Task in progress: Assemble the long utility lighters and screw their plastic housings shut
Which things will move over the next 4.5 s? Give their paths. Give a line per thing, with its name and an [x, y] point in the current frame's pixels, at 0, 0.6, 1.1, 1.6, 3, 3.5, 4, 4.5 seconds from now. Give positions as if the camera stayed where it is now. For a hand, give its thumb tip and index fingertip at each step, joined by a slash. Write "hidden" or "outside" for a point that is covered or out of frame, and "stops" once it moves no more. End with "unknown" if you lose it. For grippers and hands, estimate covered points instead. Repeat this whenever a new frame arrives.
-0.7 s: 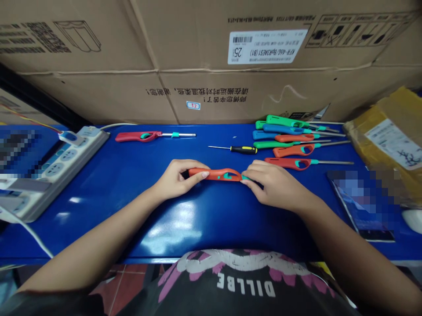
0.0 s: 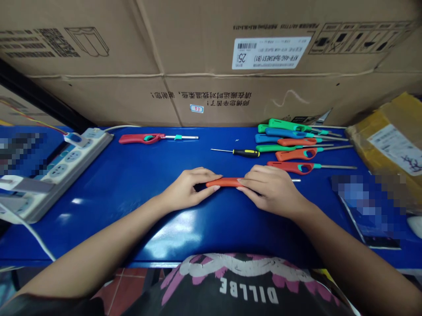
black and yellow screwdriver: [240, 152] [240, 152] [250, 154] [261, 148] [253, 163] [252, 168] [251, 169] [247, 171]
left hand: [218, 189]/[226, 179] [214, 194]/[226, 182] [210, 195]/[219, 185] [214, 195]/[223, 183] [218, 180]/[220, 176] [217, 185]/[216, 183] stops
right hand: [241, 188]/[240, 186] [252, 161]/[250, 152] [258, 158]/[259, 153] [268, 152]/[269, 149] [276, 149]/[269, 154] [275, 157]/[267, 155] [272, 159]/[265, 156] [268, 167]/[260, 156]

